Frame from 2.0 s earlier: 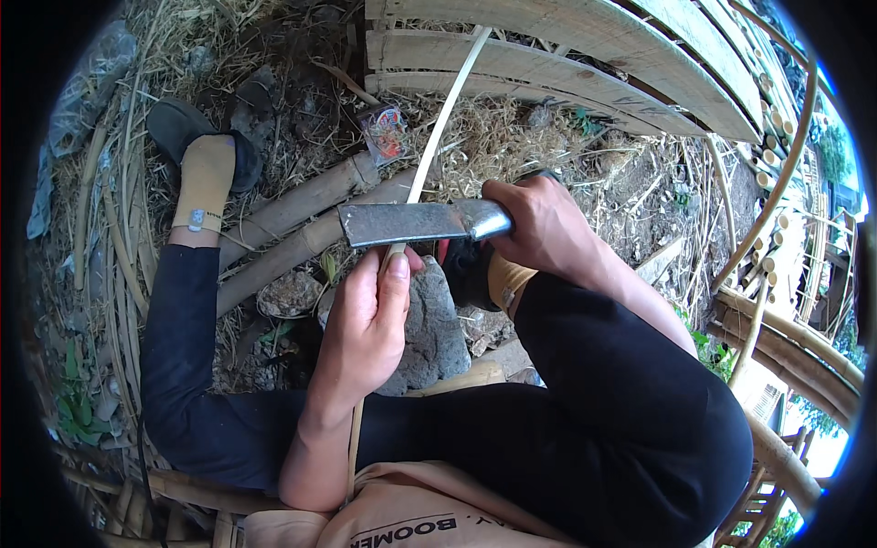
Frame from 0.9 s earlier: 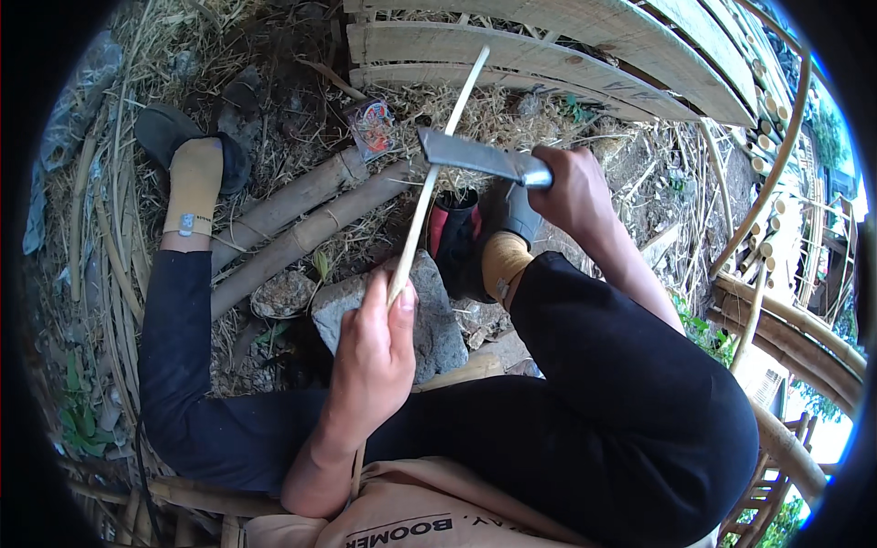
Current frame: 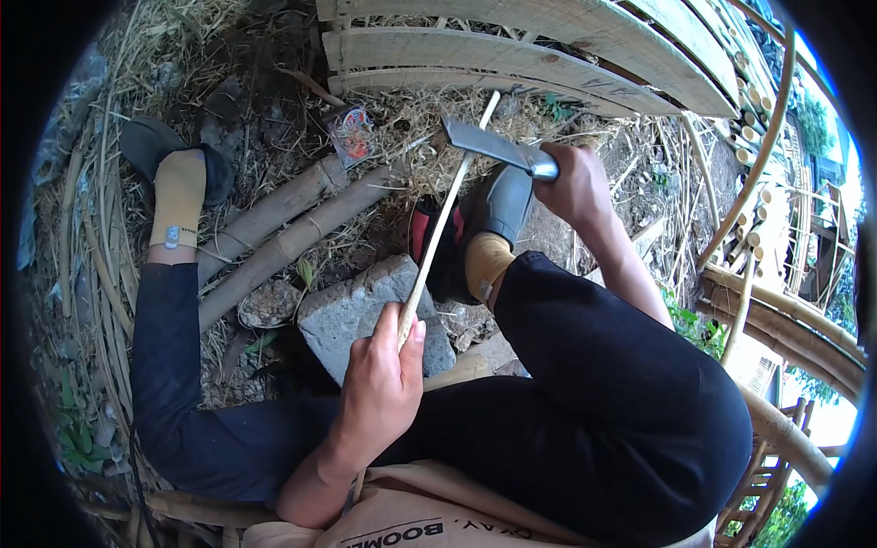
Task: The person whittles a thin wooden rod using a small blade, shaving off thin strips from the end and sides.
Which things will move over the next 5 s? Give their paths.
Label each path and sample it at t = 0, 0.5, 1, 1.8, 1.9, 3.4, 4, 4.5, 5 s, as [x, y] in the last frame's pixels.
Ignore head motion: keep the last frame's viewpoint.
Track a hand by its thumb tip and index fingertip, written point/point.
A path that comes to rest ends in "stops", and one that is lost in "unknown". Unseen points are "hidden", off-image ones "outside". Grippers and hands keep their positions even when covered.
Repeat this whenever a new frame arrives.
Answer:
broad steel knife with metal handle: [510, 152] [468, 204] [536, 132] [477, 188] [477, 190] [505, 173] [509, 175] [495, 195] [493, 200]
left hand: [423, 324]/[412, 325] [422, 307]/[407, 321] [421, 327]/[411, 338] [403, 329]/[412, 353] [402, 329]/[411, 353] [404, 330]/[406, 349] [413, 337]/[413, 354] [409, 338]/[408, 353] [406, 336]/[402, 347]
right hand: [541, 168]/[544, 165] [490, 214]/[486, 194] [556, 159]/[553, 150] [521, 202]/[521, 194] [521, 204]/[521, 196] [539, 191]/[542, 185] stops

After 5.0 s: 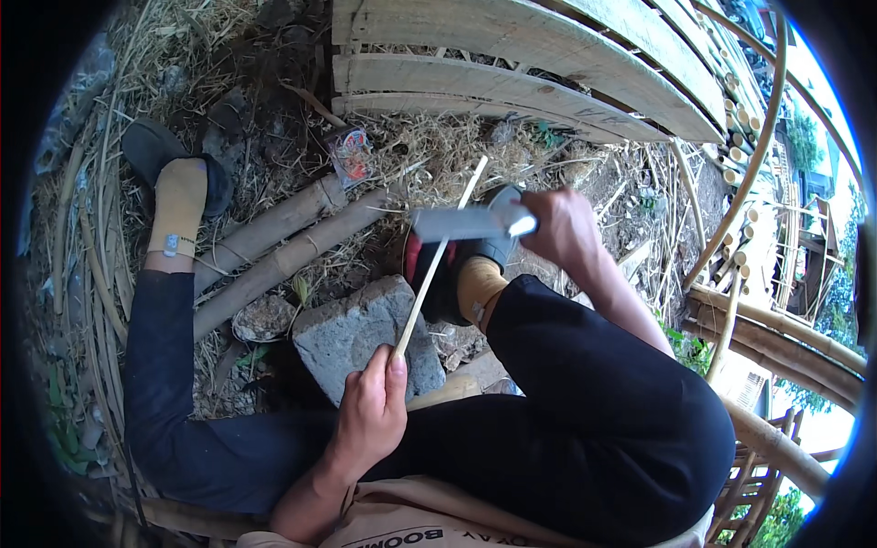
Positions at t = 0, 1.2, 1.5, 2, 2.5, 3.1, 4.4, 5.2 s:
broad steel knife with metal handle: [484, 223] [491, 212] [498, 206] [500, 193] [533, 177] [495, 205] [519, 184] [475, 223]
left hand: [399, 353]/[395, 365] [396, 353]/[393, 364] [394, 356]/[392, 367] [392, 355]/[396, 373] [380, 350]/[405, 382] [384, 339]/[406, 350] [412, 364]/[413, 375] [400, 355]/[402, 365]
right hand: [527, 216]/[527, 210] [541, 219]/[539, 215] [541, 217]/[540, 213] [542, 207]/[541, 202] [546, 205]/[558, 203] [521, 223]/[533, 217] [550, 209]/[550, 203] [524, 232]/[526, 223]

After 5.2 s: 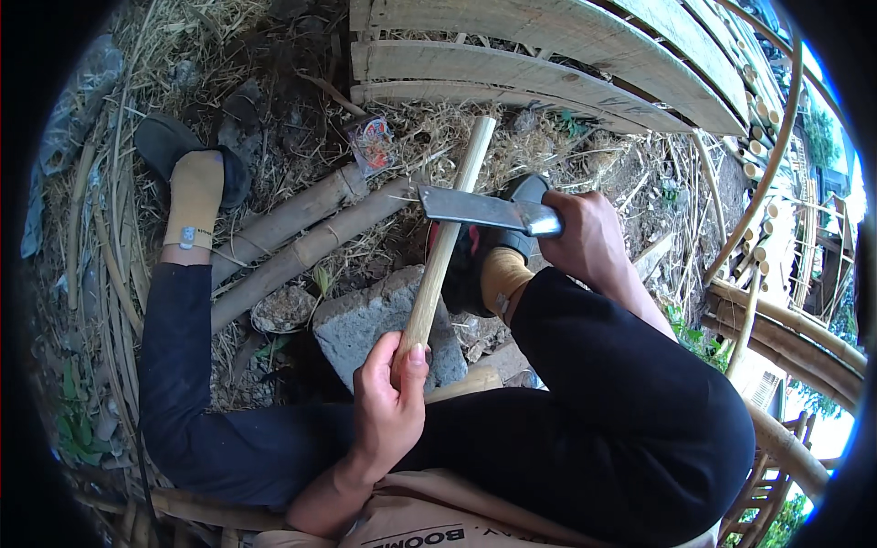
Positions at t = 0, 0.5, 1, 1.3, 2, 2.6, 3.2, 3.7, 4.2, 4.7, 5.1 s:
thin pale bamboo strip: [421, 318] [426, 323] [405, 319] [419, 313] [428, 311] [426, 314] [462, 331] [432, 316] [430, 321] [419, 316] [433, 316]
broad steel knife with metal handle: [500, 214] [538, 150] [566, 152] [494, 206] [512, 160] [524, 204] [559, 142] [517, 199] [511, 201] [569, 181] [499, 213]
left hand: [424, 349]/[426, 358] [425, 355]/[419, 362] [409, 344]/[412, 353] [403, 333]/[424, 353] [411, 348]/[428, 374] [393, 343]/[422, 366] [419, 366]/[438, 389] [416, 351]/[427, 365] [419, 362]/[419, 379] [411, 354]/[416, 364] [420, 358]/[429, 375]
right hand: [550, 224]/[551, 215] [576, 190]/[573, 179] [581, 192]/[584, 185] [541, 222]/[541, 209] [557, 183]/[552, 169] [551, 217]/[555, 211] [583, 171]/[581, 162] [547, 216]/[554, 213] [542, 202]/[544, 192] [580, 201]/[583, 195] [528, 211]/[526, 195]

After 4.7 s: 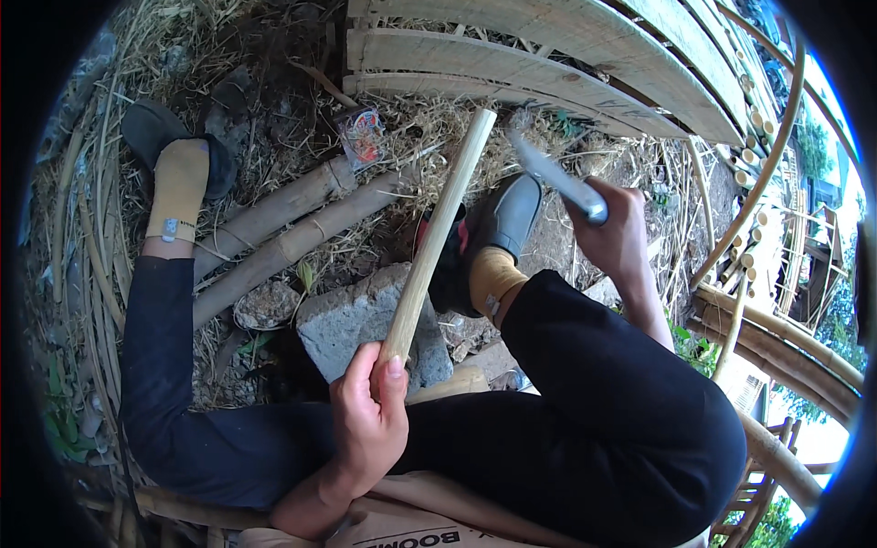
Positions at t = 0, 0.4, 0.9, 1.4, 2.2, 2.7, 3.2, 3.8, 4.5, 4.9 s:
thin pale bamboo strip: [406, 318] [419, 318] [409, 317] [418, 317] [407, 307] [445, 329] [413, 323] [412, 324] [417, 328] [421, 322]
broad steel knife with metal handle: [562, 182] [489, 213] [491, 193] [512, 187] [493, 197] [601, 138] [506, 209] [498, 201] [533, 161] [677, 173]
left hand: [397, 357]/[402, 367] [406, 361]/[415, 378] [400, 358]/[411, 376] [403, 364]/[415, 385] [396, 358]/[409, 377] [422, 385]/[435, 401] [404, 370]/[418, 347] [411, 369]/[411, 373] [407, 376]/[407, 380] [401, 396]/[405, 396]
right hand: [573, 204]/[576, 198] [519, 211]/[517, 195] [520, 183]/[531, 178] [537, 171]/[549, 169] [531, 206]/[529, 192] [591, 162]/[593, 155] [555, 222]/[554, 212] [539, 206]/[533, 189] [567, 156]/[579, 160] [653, 163]/[656, 157]

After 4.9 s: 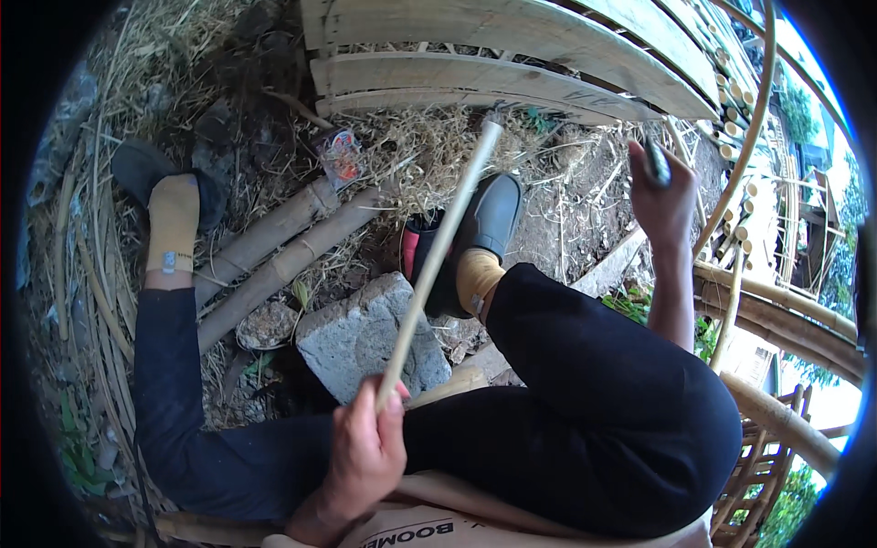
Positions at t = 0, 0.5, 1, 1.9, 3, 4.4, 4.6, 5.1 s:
thin pale bamboo strip: [410, 326] [347, 308] [414, 334] [330, 308] [379, 298] [446, 327] [406, 310] [404, 310]
broad steel knife with metal handle: [654, 155] [495, 202] [528, 181] [550, 192] [424, 262] [561, 134] [558, 154] [521, 155]
left hand: [396, 398]/[401, 398] [348, 353]/[372, 365] [404, 369]/[414, 381] [334, 335]/[352, 350] [370, 291]/[399, 317] [435, 351]/[452, 378] [392, 322]/[419, 351] [394, 317]/[416, 340]
right hand: [628, 148]/[631, 141] [544, 192]/[556, 188] [565, 161]/[577, 164] [572, 167]/[593, 178] [465, 250]/[455, 236] [552, 155]/[558, 159] [539, 178]/[553, 193] [501, 217]/[518, 222]

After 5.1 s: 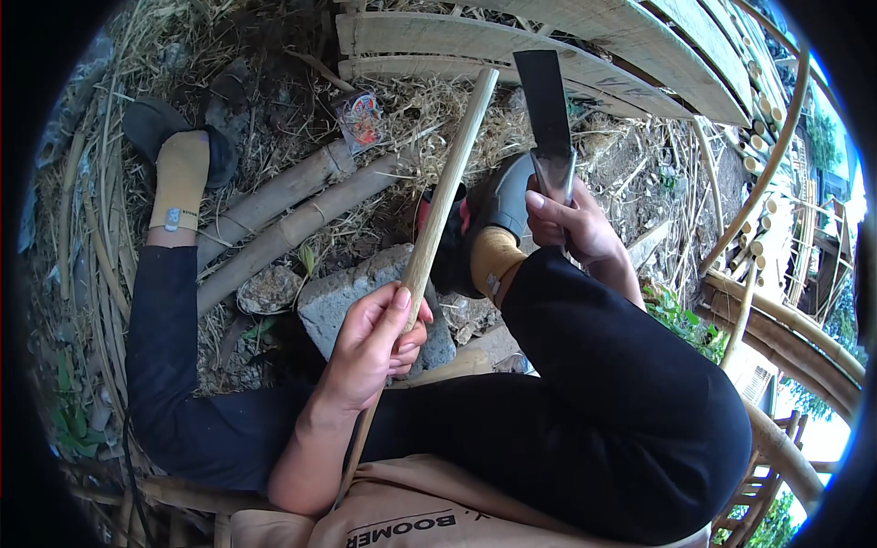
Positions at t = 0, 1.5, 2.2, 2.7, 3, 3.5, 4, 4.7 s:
thin pale bamboo strip: [415, 282] [401, 285] [402, 277] [402, 276] [404, 275] [400, 281] [381, 281] [396, 286]
broad steel knife with metal handle: [551, 134] [460, 247] [477, 170] [457, 231] [462, 227] [487, 155] [433, 244] [446, 243]
left hand: [404, 289]/[425, 315] [400, 286]/[420, 305] [390, 289]/[417, 310] [394, 314]/[403, 336] [394, 313]/[409, 335] [391, 298]/[411, 318] [379, 286]/[401, 301] [416, 330]/[414, 300]
right hand: [524, 196]/[541, 203] [520, 228]/[506, 212] [505, 210]/[511, 190] [522, 212]/[510, 194] [520, 199]/[517, 181] [536, 184]/[540, 174] [481, 261]/[494, 241] [508, 230]/[502, 221]

